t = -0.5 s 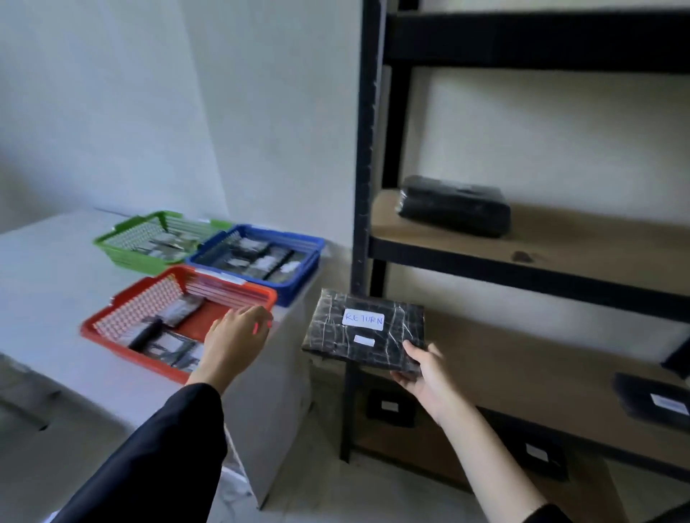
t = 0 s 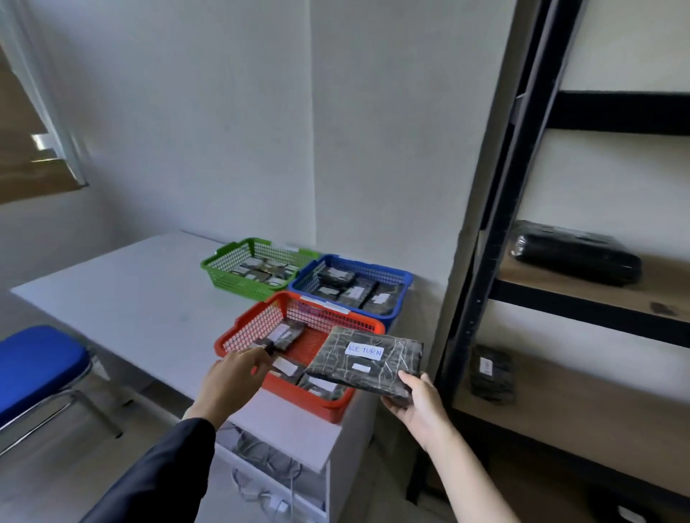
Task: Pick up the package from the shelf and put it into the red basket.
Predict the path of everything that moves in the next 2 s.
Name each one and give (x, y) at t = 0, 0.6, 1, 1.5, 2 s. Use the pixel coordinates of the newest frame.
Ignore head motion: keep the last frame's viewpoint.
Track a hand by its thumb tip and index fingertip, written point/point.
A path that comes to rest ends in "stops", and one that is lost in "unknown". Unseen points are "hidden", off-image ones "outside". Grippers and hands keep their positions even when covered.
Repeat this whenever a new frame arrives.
large flat black wrapped package with RETURN label: (364, 361) (324, 338) (325, 345) stops
left hand: (263, 357)/(271, 360) (247, 332)/(253, 326) (254, 320)/(253, 302) (253, 326)/(263, 297) (253, 325)/(262, 299)
right hand: (395, 377)/(399, 372) (340, 341)/(353, 335) (343, 353)/(364, 345) (310, 353)/(311, 337) (320, 357)/(316, 342)

